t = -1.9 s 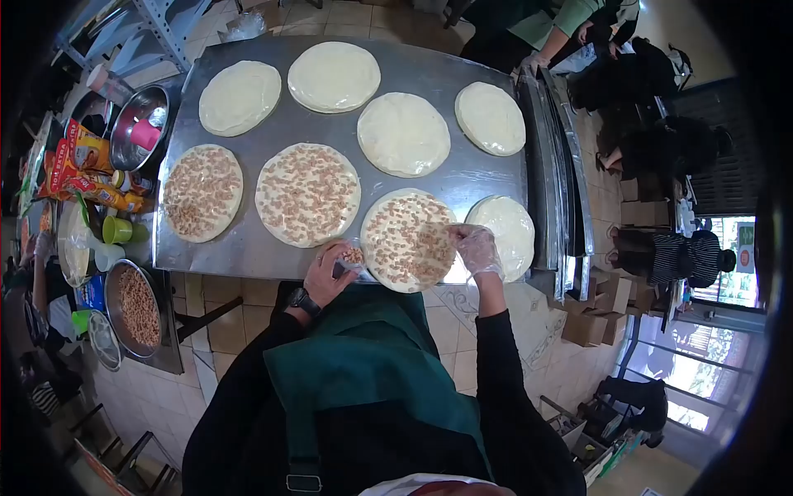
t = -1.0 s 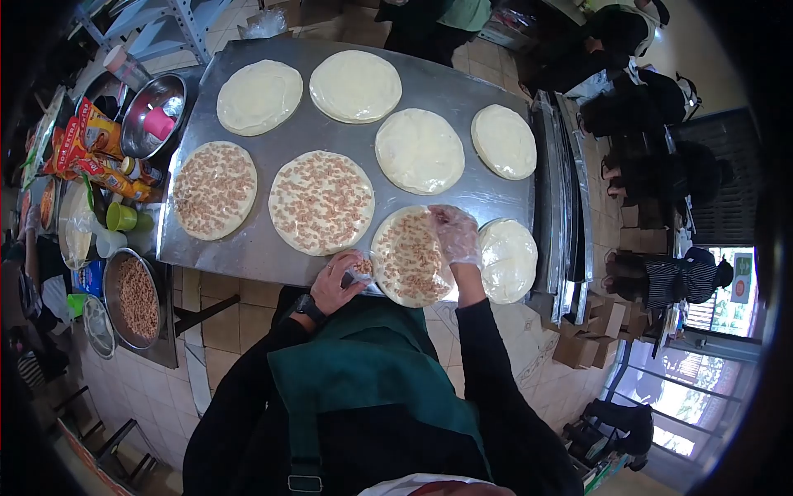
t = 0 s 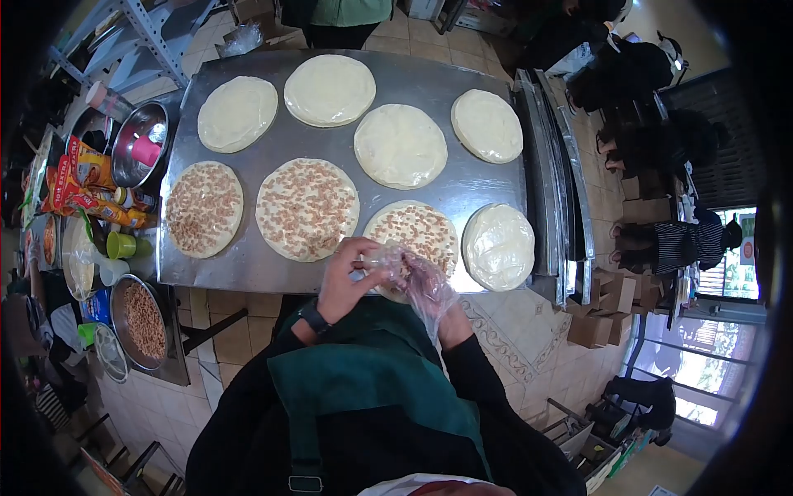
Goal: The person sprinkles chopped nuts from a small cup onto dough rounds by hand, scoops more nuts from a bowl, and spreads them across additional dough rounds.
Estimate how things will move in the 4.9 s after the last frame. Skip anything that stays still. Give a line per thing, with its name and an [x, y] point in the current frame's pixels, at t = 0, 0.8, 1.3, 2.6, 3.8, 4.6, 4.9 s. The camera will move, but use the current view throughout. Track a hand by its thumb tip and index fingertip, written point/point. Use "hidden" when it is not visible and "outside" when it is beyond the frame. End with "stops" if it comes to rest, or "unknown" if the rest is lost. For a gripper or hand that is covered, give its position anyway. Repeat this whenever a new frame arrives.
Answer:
small clear plastic cup: [375, 263] [332, 281] stops
left hand: [384, 276]/[379, 245] [344, 293]/[339, 268] stops
right hand: [409, 259]/[398, 247] [393, 235]/[393, 229] [394, 213]/[389, 209] [447, 263]/[445, 259] [399, 284]/[396, 277] [442, 222]/[440, 216] [417, 207]/[411, 203]

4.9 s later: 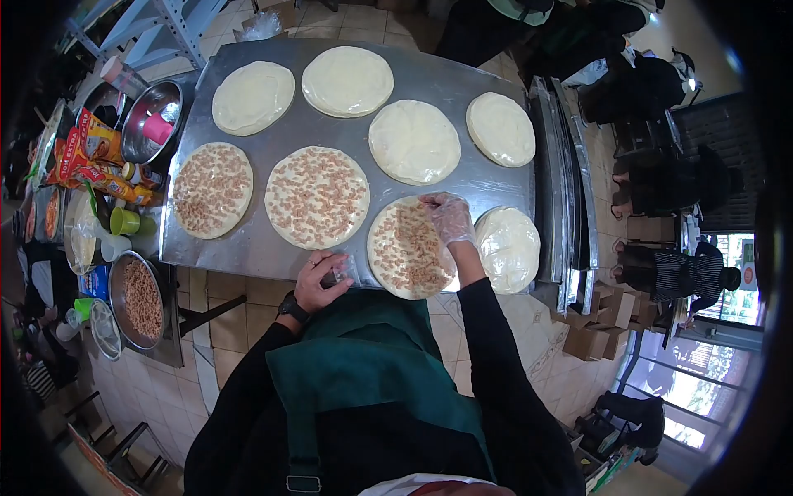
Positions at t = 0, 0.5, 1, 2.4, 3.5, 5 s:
right hand: [427, 204]/[422, 199] [431, 220]/[426, 213] [457, 219]/[454, 215] [395, 186]/[397, 187] [419, 298]/[411, 285] [389, 232]/[392, 225]

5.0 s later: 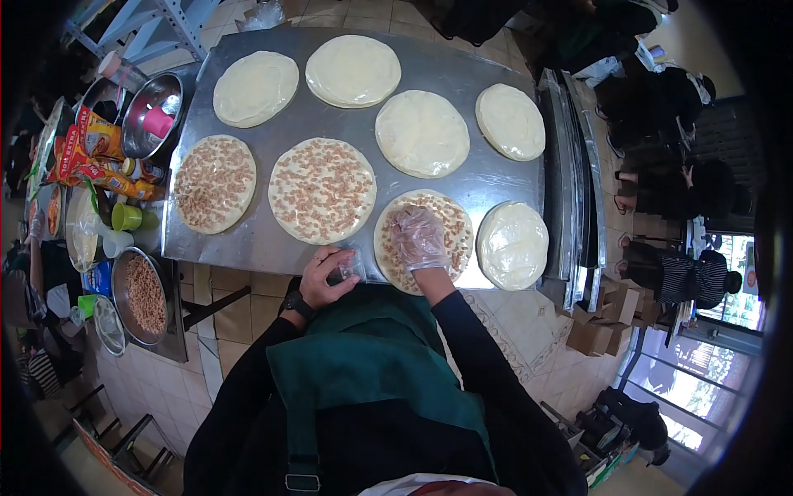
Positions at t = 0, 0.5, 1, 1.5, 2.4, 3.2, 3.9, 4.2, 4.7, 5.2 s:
small clear plastic cup: [347, 265] [346, 268] [348, 265] [349, 265] [348, 265] [346, 266] [306, 297] [229, 356] [162, 396] [144, 348]
left hand: [355, 277]/[352, 252] [354, 279]/[352, 254] [356, 279]/[352, 252] [355, 278]/[353, 253] [356, 278]/[352, 252] [354, 276]/[351, 251] [310, 315]/[286, 276] [237, 374]/[217, 341] [173, 401]/[150, 389] [152, 349]/[135, 341]
right hand: [397, 227]/[399, 219] [448, 217]/[450, 216] [458, 267]/[460, 263] [452, 268]/[454, 265] [451, 281]/[455, 278] [464, 226]/[466, 222] [437, 182]/[431, 171] [303, 239]/[293, 231] [153, 317]/[140, 299] [144, 329]/[131, 311]

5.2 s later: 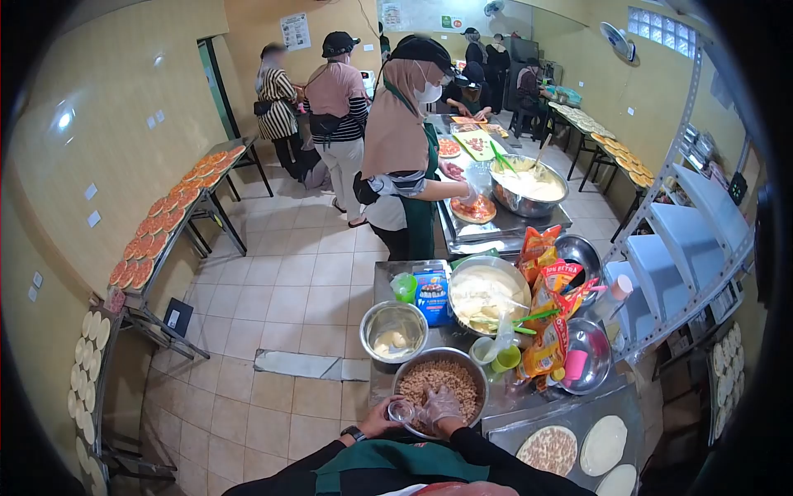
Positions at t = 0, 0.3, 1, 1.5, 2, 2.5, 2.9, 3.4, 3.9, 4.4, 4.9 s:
small clear plastic cup: [400, 410] [412, 399] [427, 389] [419, 391] [428, 390] [433, 390] [425, 389] [419, 394] [428, 383] [427, 381] [418, 380]
left hand: [404, 424]/[404, 397] [412, 410]/[413, 385] [429, 407]/[431, 383] [425, 403]/[424, 376] [428, 402]/[428, 379] [429, 405]/[432, 378] [422, 401]/[431, 374] [421, 400]/[429, 368] [427, 397]/[430, 359] [428, 398]/[429, 359] [419, 397]/[418, 365]
right hand: [417, 408]/[429, 386] [429, 404]/[435, 394] [435, 392]/[441, 378] [420, 415]/[428, 406] [441, 395]/[440, 385] [450, 391]/[449, 376] [421, 407]/[439, 379] [416, 412]/[425, 386] [420, 397]/[432, 368] [451, 394]/[456, 387] [441, 411]/[443, 408]

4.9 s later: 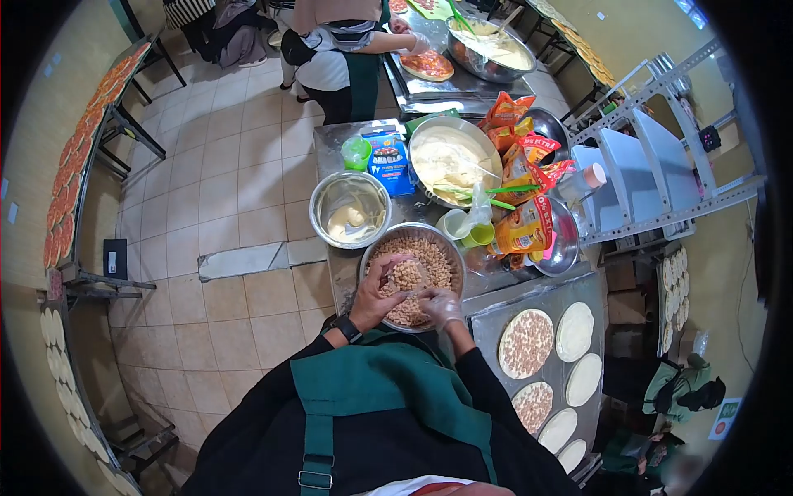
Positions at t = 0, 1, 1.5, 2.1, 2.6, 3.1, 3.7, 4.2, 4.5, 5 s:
small clear plastic cup: [403, 275] [412, 276] [414, 281] [463, 390] [490, 450] outside outside [521, 493] stops
left hand: [407, 296]/[399, 256] [416, 296]/[415, 257] [422, 299]/[422, 250] [421, 344]/[435, 295] [478, 462]/[513, 442] outside outside/[533, 495] outside/[532, 484] stops
right hand: [421, 302]/[422, 297] [444, 270]/[442, 257] [418, 303]/[424, 262] [412, 347]/[426, 324] [484, 466]/[500, 458] outside outside [530, 495]/[532, 492] [518, 493]/[522, 488] outside/[523, 492]

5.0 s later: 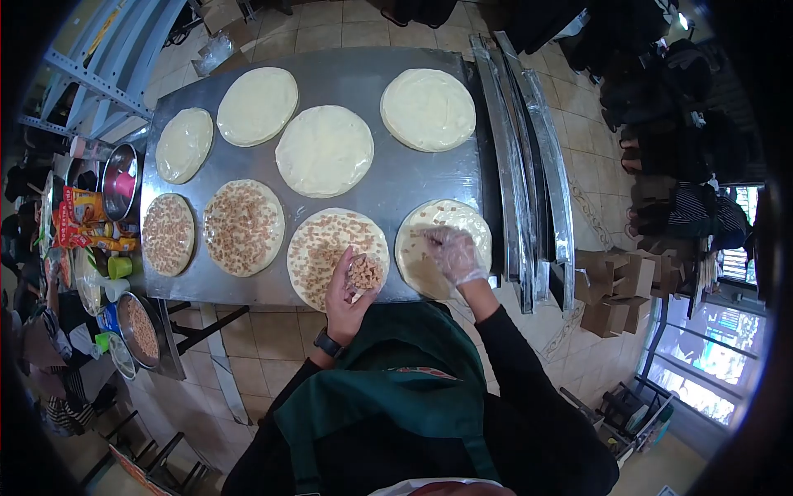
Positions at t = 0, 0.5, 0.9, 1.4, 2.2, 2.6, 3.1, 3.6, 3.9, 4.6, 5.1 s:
small clear plastic cup: [362, 273] [369, 281] [394, 281] [436, 280] [436, 271] [431, 270] [418, 269] [408, 273] [411, 273] [435, 273] [440, 282]
left hand: [377, 290]/[348, 249] [385, 296]/[354, 256] [406, 298]/[382, 255] [443, 296]/[439, 249] [440, 283]/[436, 243] [436, 286]/[427, 245] [426, 284]/[412, 244] [418, 287]/[399, 247] [421, 288]/[402, 249] [438, 289]/[433, 249] [440, 291]/[442, 256]
right hand: [431, 243]/[423, 234] [427, 271]/[420, 264] [442, 274]/[443, 266] [436, 279]/[443, 265] [437, 271]/[440, 259] [466, 227]/[464, 220] [487, 248]/[487, 242] [463, 220]/[458, 211] [482, 245]/[480, 237] [471, 269]/[468, 259] [442, 288]/[439, 274]

